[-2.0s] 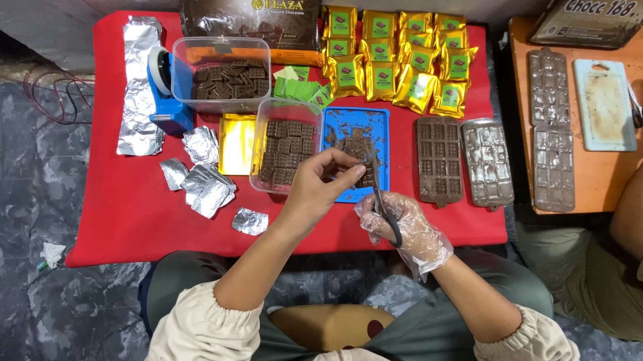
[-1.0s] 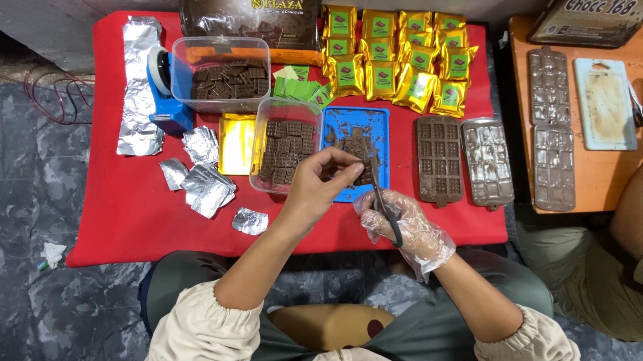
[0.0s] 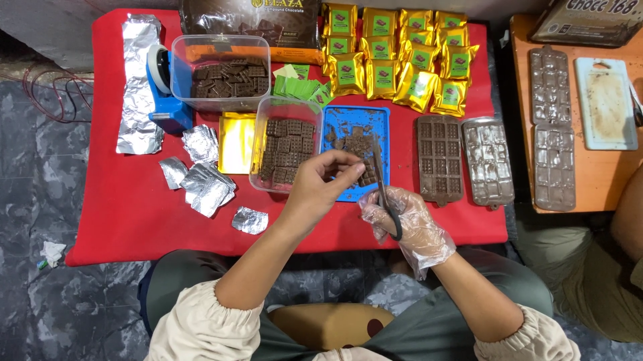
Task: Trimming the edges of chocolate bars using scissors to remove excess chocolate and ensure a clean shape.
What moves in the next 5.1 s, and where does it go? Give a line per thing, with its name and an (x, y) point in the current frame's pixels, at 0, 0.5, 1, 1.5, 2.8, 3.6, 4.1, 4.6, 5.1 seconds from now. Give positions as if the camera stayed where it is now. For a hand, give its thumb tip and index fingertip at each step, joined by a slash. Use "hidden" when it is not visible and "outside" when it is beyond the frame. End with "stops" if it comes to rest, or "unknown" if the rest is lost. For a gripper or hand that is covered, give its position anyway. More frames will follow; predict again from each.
black-handled scissors: (382, 191) (415, 172) (413, 171) (409, 174) (378, 196) (377, 195) (404, 174) (394, 176) (410, 170)
small chocolate bar: (364, 170) (379, 180) (376, 178) (380, 178) (362, 163) (362, 162) (375, 174) stops
left hand: (364, 168)/(363, 161) (371, 191)/(368, 179) (367, 186)/(368, 178) (369, 188)/(368, 179) (362, 169)/(354, 164) (362, 168)/(355, 163) (373, 182)/(369, 173) stops
right hand: (362, 210)/(370, 208) (391, 183)/(395, 178) (388, 183)/(391, 179) (385, 190)/(391, 185) (359, 215)/(357, 212) (359, 215)/(364, 213) (383, 186)/(385, 191) (377, 187)/(378, 194) (384, 183)/(388, 182)

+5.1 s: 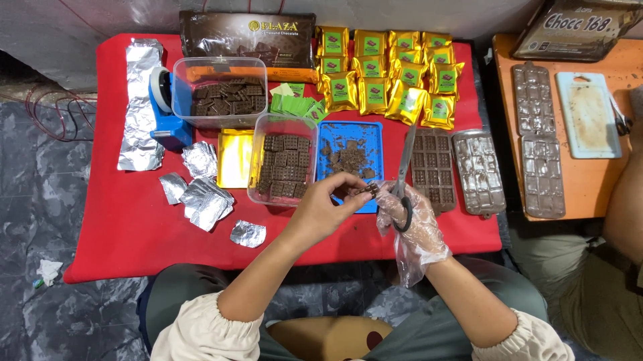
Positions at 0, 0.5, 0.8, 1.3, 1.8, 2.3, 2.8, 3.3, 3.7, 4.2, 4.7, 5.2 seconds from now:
black-handled scissors: (401, 180) (374, 207) (373, 206) (373, 204) (374, 202) (397, 184) (393, 186) (374, 202) (374, 202) (372, 202) (401, 180) (400, 183)
small chocolate bar: (370, 190) (357, 173) (356, 174) (356, 174) (356, 175) (371, 193) (364, 179) (356, 174) (356, 176) (358, 176) (364, 184) (368, 185)
left hand: (365, 196)/(363, 187) (351, 173)/(353, 170) (352, 173)/(352, 170) (354, 176)/(352, 172) (357, 175)/(357, 172) (366, 192)/(371, 188) (359, 184)/(358, 176) (355, 176)/(354, 171) (358, 179)/(355, 173) (357, 179)/(354, 173) (363, 191)/(358, 182) (364, 191)/(360, 185)
right hand: (377, 193)/(381, 192) (357, 225)/(357, 219) (356, 225)/(359, 220) (355, 225)/(357, 222) (357, 221)/(364, 219) (379, 194)/(380, 196) (371, 198)/(374, 197) (359, 220)/(360, 215) (357, 220)/(359, 216) (356, 222)/(363, 220) (377, 191)/(379, 190) (378, 196)/(379, 195)

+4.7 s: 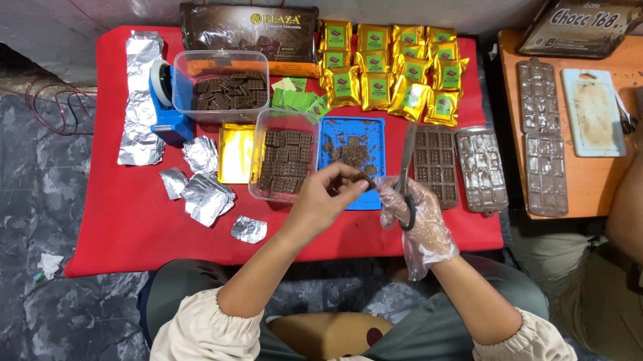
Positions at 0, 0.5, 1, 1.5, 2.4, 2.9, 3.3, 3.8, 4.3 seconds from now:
black-handled scissors: (404, 178) (403, 180) (377, 203) (376, 203) (375, 200) (404, 178) (394, 184) (373, 201) (374, 200)
small chocolate bar: (367, 182) (371, 182) (359, 173) (358, 173) (358, 172) (376, 195) (362, 177) (355, 169) (358, 170)
left hand: (366, 188)/(360, 180) (366, 188)/(363, 182) (353, 172)/(350, 170) (354, 176)/(348, 174) (353, 175)/(349, 171) (372, 197)/(372, 188) (360, 179)/(356, 171) (352, 173)/(346, 171) (354, 175)/(350, 173)
right hand: (380, 189)/(382, 188) (381, 194)/(382, 192) (371, 223)/(360, 222) (365, 225)/(362, 226) (358, 225)/(366, 221) (387, 188)/(387, 194) (375, 197)/(377, 199) (355, 216)/(358, 209) (356, 218)/(358, 214)

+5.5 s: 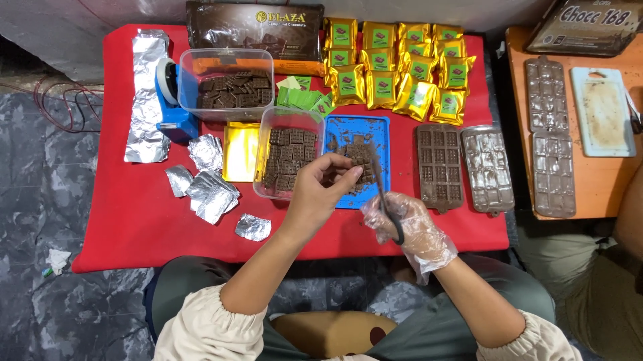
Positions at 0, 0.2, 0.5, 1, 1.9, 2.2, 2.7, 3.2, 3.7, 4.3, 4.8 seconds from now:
black-handled scissors: (382, 194) (406, 176) (399, 178) (408, 175) (413, 175) (412, 177) (378, 199) (378, 198) (377, 197) (378, 197) (406, 177)
small chocolate bar: (362, 170) (372, 178) (378, 187) (379, 185) (379, 184) (379, 186) (365, 172) (364, 172) (364, 170) (363, 170) (375, 185)
left hand: (361, 174)/(356, 170) (370, 181)/(366, 175) (374, 190)/(373, 183) (374, 191)/(372, 184) (372, 185)/(372, 176) (373, 188)/(372, 182) (358, 173)/(357, 167) (362, 174)/(359, 167) (360, 173)/(358, 167) (361, 173)/(360, 167) (369, 187)/(369, 180)
right hand: (363, 215)/(371, 212) (387, 187)/(388, 193) (384, 192)/(386, 199) (385, 186)/(388, 185) (390, 187)/(392, 187) (389, 190)/(391, 188) (358, 214)/(362, 206) (361, 217)/(365, 210) (357, 220)/(364, 216) (358, 217)/(368, 217) (385, 189)/(386, 190)

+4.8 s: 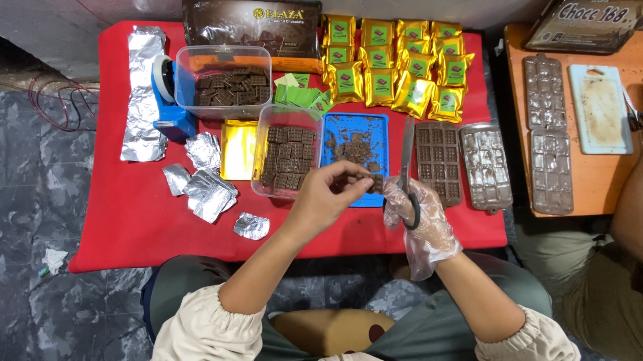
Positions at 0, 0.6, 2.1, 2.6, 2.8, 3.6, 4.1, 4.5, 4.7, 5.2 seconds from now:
black-handled scissors: (406, 174) (399, 178) (398, 179) (394, 183) (406, 175) (376, 200) stops
small chocolate bar: (375, 183) (371, 181) (376, 183) (369, 178) (369, 183) (359, 163) stops
left hand: (368, 185)/(368, 178) (366, 181)/(366, 172) (371, 185)/(371, 179) (366, 184)/(364, 174) (367, 193)/(367, 183) (360, 169)/(355, 165) (363, 171)/(356, 168) stops
right hand: (384, 187)/(385, 188) (380, 192)/(384, 190) (380, 193)/(386, 193) (372, 194)/(377, 194) (386, 189)/(388, 185) (369, 217)/(360, 217) (368, 219)/(363, 219) (363, 217)/(364, 220) stops

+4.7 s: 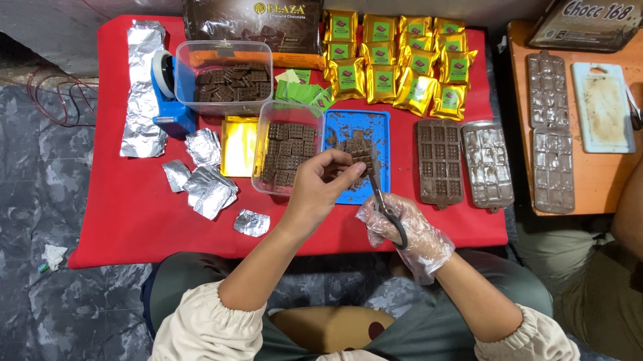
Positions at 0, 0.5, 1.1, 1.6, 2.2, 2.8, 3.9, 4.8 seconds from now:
right hand: (362, 213)/(365, 217) (362, 218)/(368, 218) (362, 217)/(368, 214) (366, 200)/(366, 204) (358, 215)/(360, 214) (359, 214)/(364, 213) (359, 217)/(365, 214) (366, 203)/(370, 207)

